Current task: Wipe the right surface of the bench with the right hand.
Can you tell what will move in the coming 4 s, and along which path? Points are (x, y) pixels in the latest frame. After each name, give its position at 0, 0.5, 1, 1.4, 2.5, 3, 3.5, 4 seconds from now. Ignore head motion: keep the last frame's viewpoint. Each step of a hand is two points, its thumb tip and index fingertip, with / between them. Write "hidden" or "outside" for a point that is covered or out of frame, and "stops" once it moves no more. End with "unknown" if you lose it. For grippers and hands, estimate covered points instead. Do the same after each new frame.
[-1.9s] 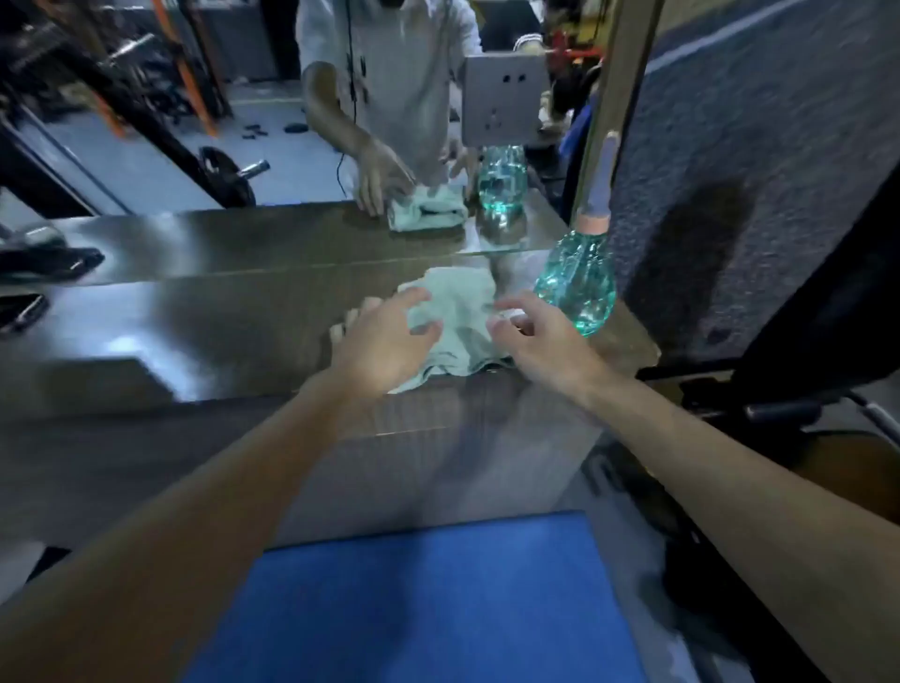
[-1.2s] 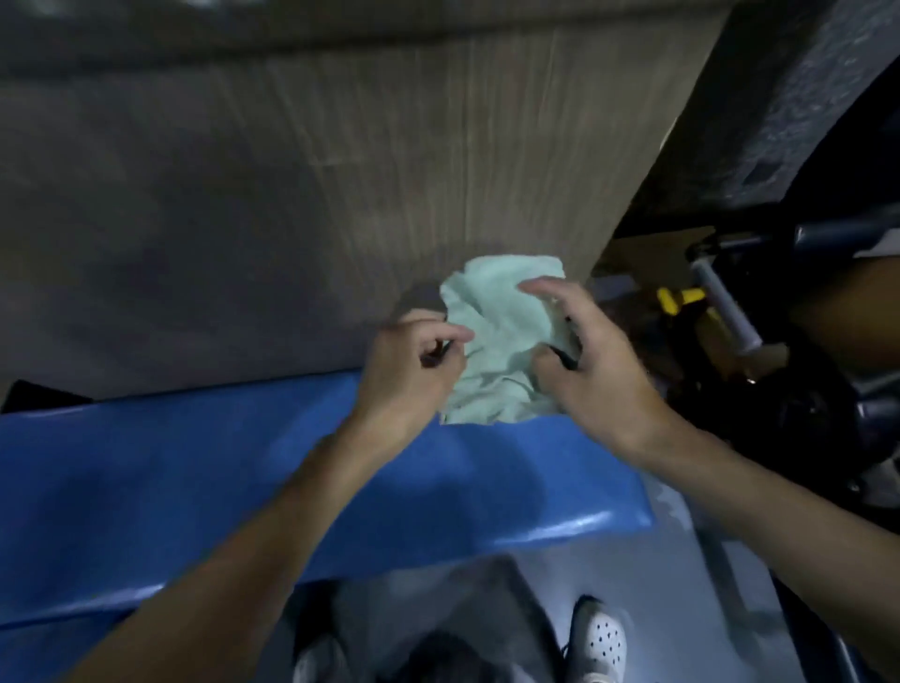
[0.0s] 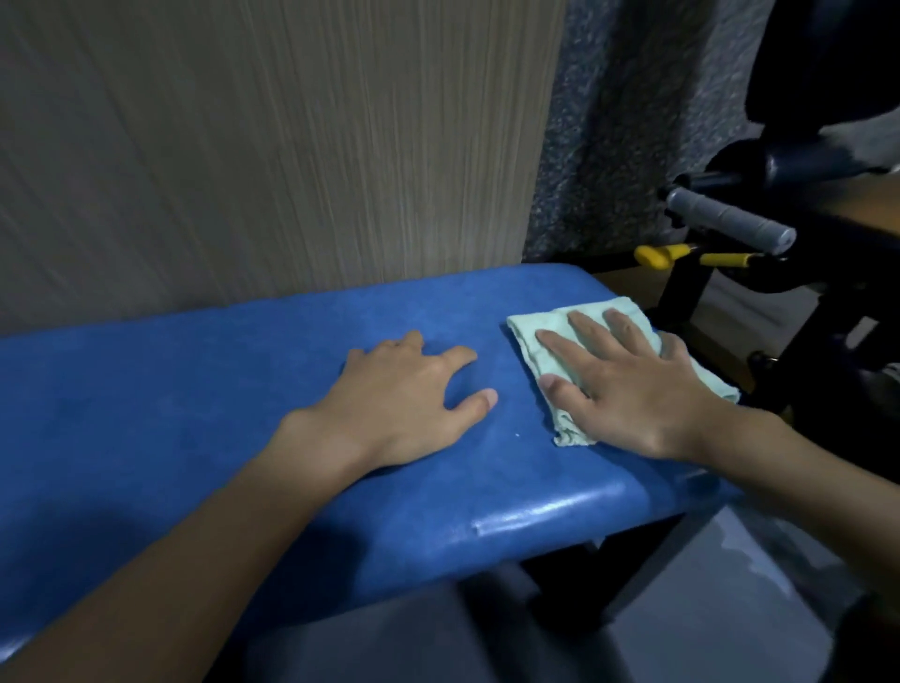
light green towel: (605, 369) (680, 415) (556, 280) (689, 439) (637, 439) (518, 287) (581, 413) (516, 317)
left hand: (492, 396)/(475, 351) (531, 408)/(499, 353) (529, 410)/(507, 350) (515, 417)/(497, 364) (486, 406)/(466, 351) (483, 405)/(462, 351) (456, 397)/(435, 344) (454, 400)/(435, 348)
right hand: (543, 371)/(541, 322) (610, 408)/(601, 349) (521, 275)/(526, 259) (644, 457)/(607, 380) (577, 442)/(562, 410) (472, 283)/(471, 272) (518, 402)/(499, 357) (468, 319)/(463, 293)

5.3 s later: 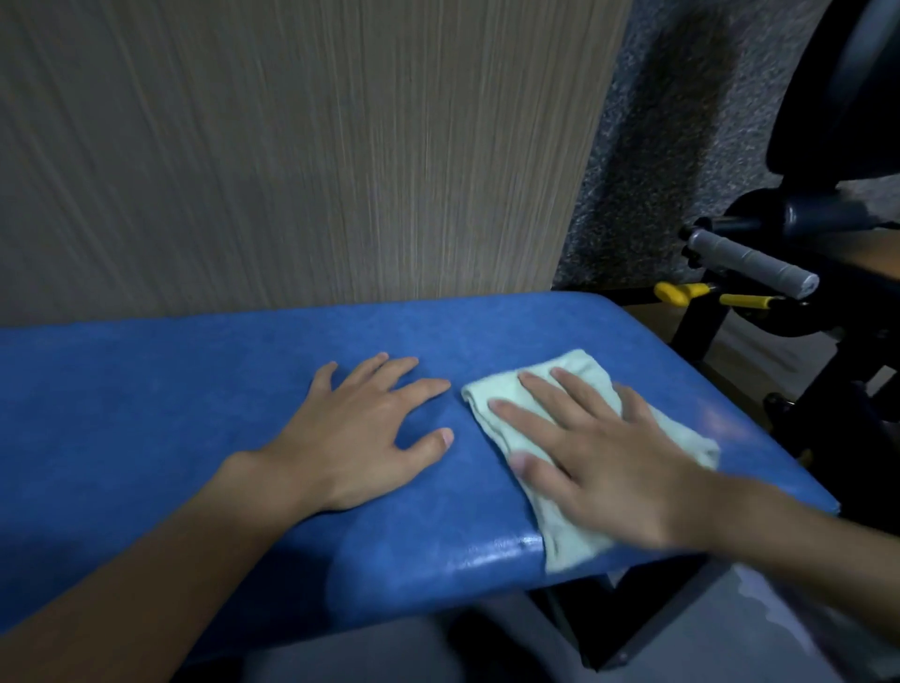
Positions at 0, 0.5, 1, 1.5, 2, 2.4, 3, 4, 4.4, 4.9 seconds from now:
light green towel: (577, 453) (525, 351) (516, 377) (500, 416) (461, 330) (467, 390) (454, 321) (424, 323) (434, 481) (419, 321)
left hand: (448, 431)/(448, 374) (441, 421)/(445, 374) (389, 425)/(399, 373) (382, 423)/(397, 374) (351, 439)/(375, 384) (348, 437)/(352, 407) (340, 433)/(338, 413) (303, 440)/(325, 383) stops
right hand: (515, 444)/(493, 387) (475, 352)/(468, 323) (463, 370)/(453, 336) (439, 419)/(432, 371) (418, 329)/(414, 307) (409, 389)/(407, 352) (407, 318)/(409, 299) (376, 318)/(378, 301) (352, 485)/(359, 435) (369, 315)/(376, 304)

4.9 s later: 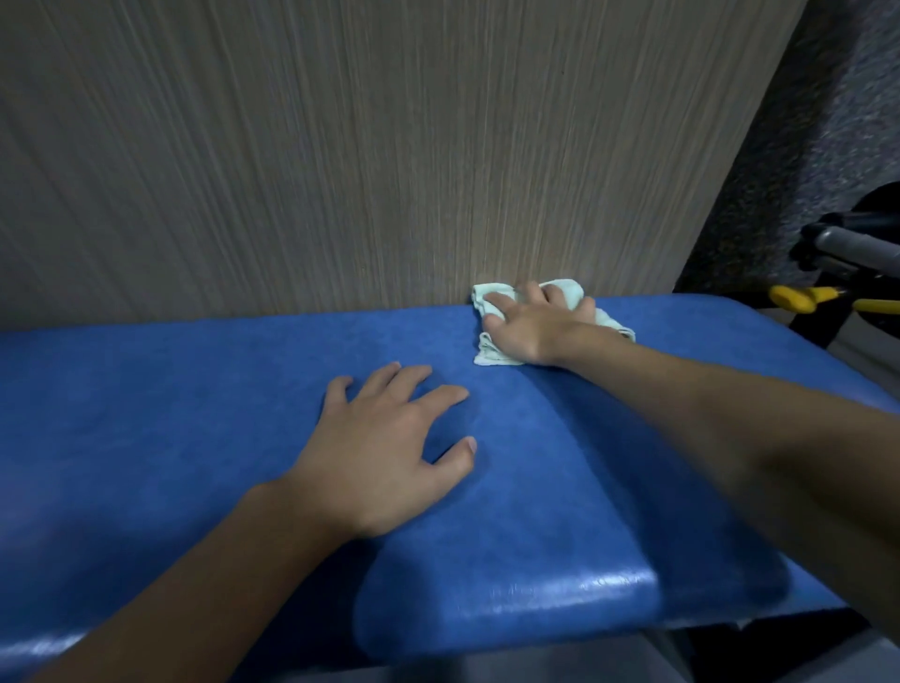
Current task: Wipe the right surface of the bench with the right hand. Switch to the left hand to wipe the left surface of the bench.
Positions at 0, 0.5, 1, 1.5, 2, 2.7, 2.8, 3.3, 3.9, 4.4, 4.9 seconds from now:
light green towel: (540, 323) (625, 509) (523, 321) (555, 499) (547, 487) (487, 373) (524, 447) (437, 368) (486, 524) (428, 423) (404, 371)
left hand: (471, 437)/(466, 382) (467, 437)/(466, 384) (453, 447)/(442, 389) (462, 384)/(452, 357) (641, 518)/(555, 391) (554, 382)/(514, 325) (602, 480)/(552, 377) (497, 369)/(458, 322) (567, 554)/(520, 424) (495, 420)/(469, 356) (460, 376)/(442, 329)
right hand: (492, 315)/(490, 304) (548, 520)/(531, 479) (475, 316)/(473, 302) (533, 421)/(505, 398) (666, 411)/(632, 382) (660, 421)/(618, 373) (650, 423)/(617, 375) (589, 399)/(568, 364) (590, 401)/(568, 368) (542, 383)/(519, 357) (532, 392)/(518, 357)

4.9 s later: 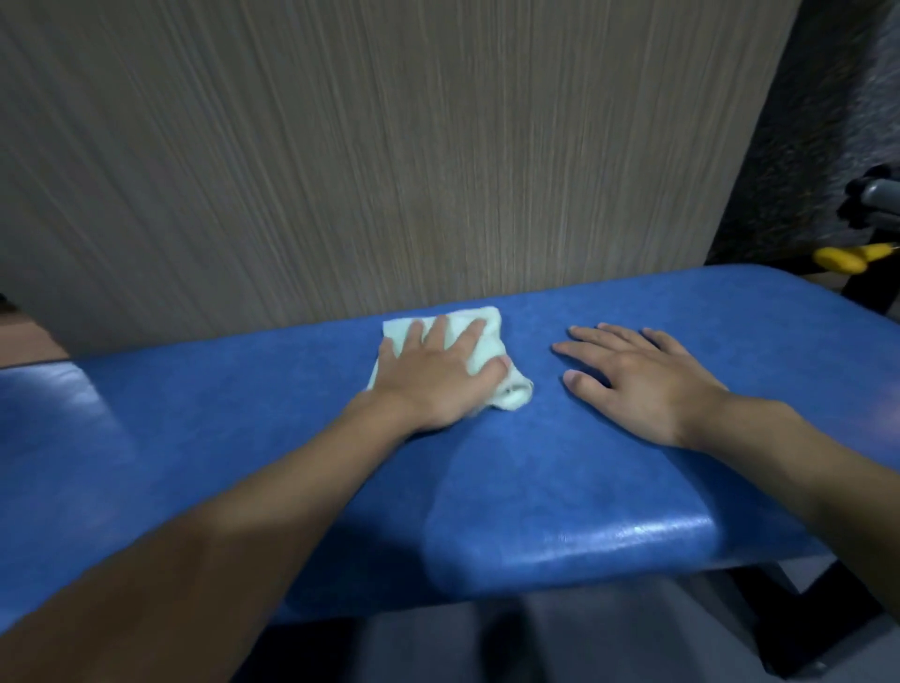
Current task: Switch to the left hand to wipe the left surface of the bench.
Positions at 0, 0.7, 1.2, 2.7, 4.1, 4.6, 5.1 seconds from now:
light green towel: (447, 360) (436, 328) (437, 499) (398, 331) (369, 469) (377, 348) (359, 443)
left hand: (499, 361)/(479, 320) (480, 322)/(465, 296) (520, 519)/(502, 416) (436, 326)/(420, 299) (430, 479)/(425, 388) (420, 341)/(406, 311) (419, 445)/(413, 377)
right hand: (567, 370)/(552, 339) (546, 369)/(531, 339) (545, 371)/(531, 343) (502, 365)/(496, 341) (486, 362)/(481, 336) (478, 359)/(474, 333) (478, 360)/(474, 337)

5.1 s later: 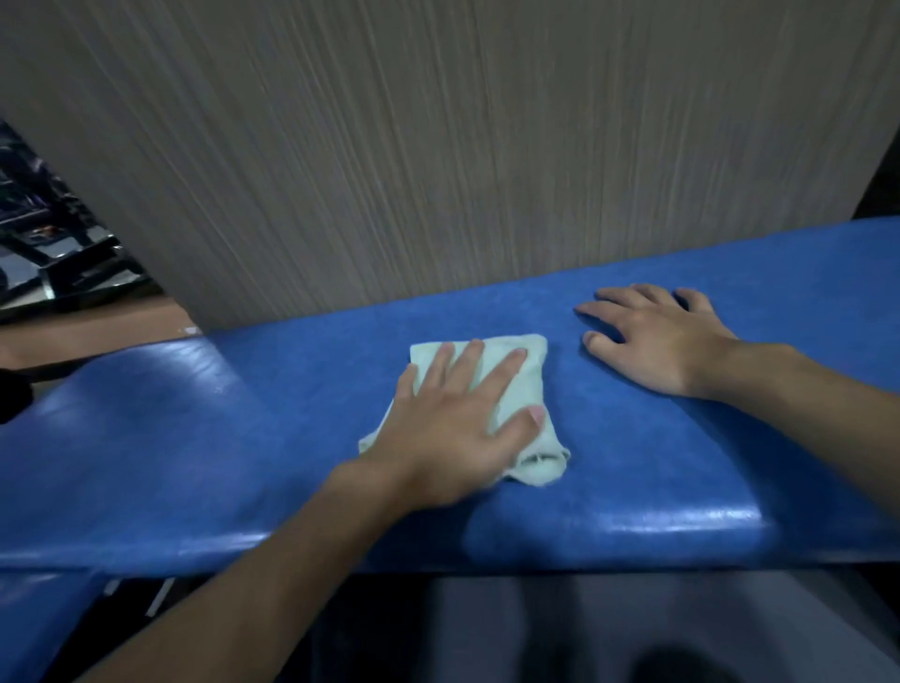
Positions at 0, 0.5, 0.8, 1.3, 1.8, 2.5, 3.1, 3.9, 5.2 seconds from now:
light green towel: (471, 410) (453, 355) (443, 311) (427, 473) (445, 319) (421, 480) (424, 315) (385, 480) (350, 419)
left hand: (536, 413)/(519, 347) (496, 348)/(480, 308) (482, 301)/(468, 278) (488, 474)/(477, 387) (490, 311)/(474, 282) (485, 493)/(478, 396) (467, 308)/(453, 282) (441, 492)/(445, 395) (397, 420)/(402, 359)
right hand: (585, 329)/(576, 307) (560, 329)/(555, 307) (558, 332)/(553, 309) (554, 329)/(552, 307) (543, 335)/(543, 308) (542, 332)/(542, 312) (530, 343)/(524, 313) (520, 333)/(513, 308) (458, 342)/(452, 323)

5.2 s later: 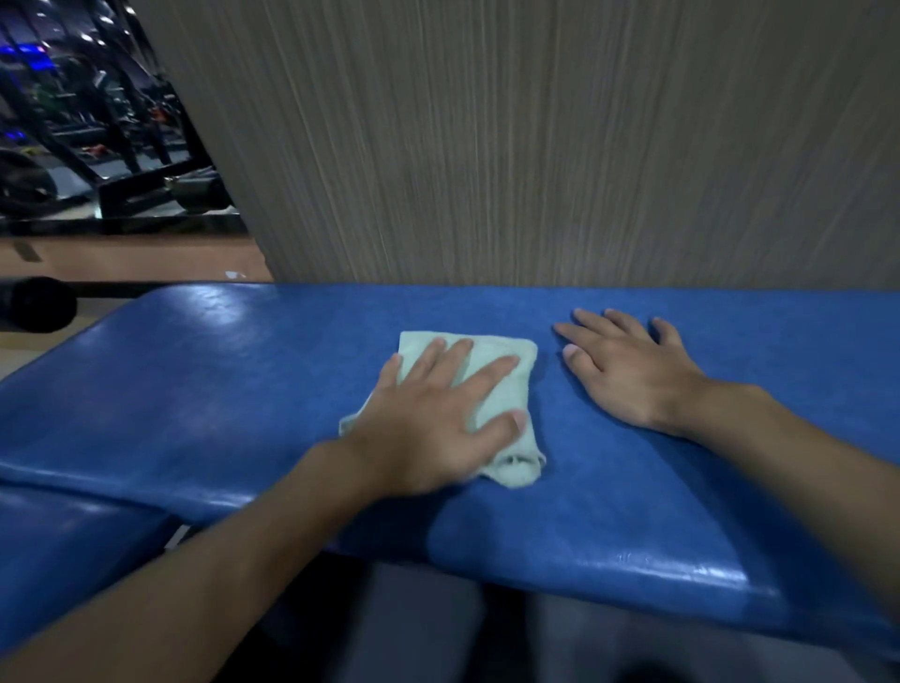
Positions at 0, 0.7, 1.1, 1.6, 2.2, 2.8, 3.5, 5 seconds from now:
light green towel: (456, 406) (445, 377) (425, 430) (452, 312) (400, 441) (426, 325) (396, 342) (368, 336)
left hand: (519, 418)/(513, 351) (500, 388)/(498, 334) (482, 443)/(485, 365) (496, 312)/(489, 283) (452, 456)/(468, 377) (465, 327)/(465, 294) (431, 345)/(435, 306) (402, 338)/(408, 301)
right hand: (571, 344)/(557, 322) (568, 349)/(556, 322) (571, 347)/(557, 321) (566, 346)/(555, 324) (549, 343)/(535, 315) (540, 344)/(529, 325) (535, 348)/(529, 319) (460, 347)/(460, 320)

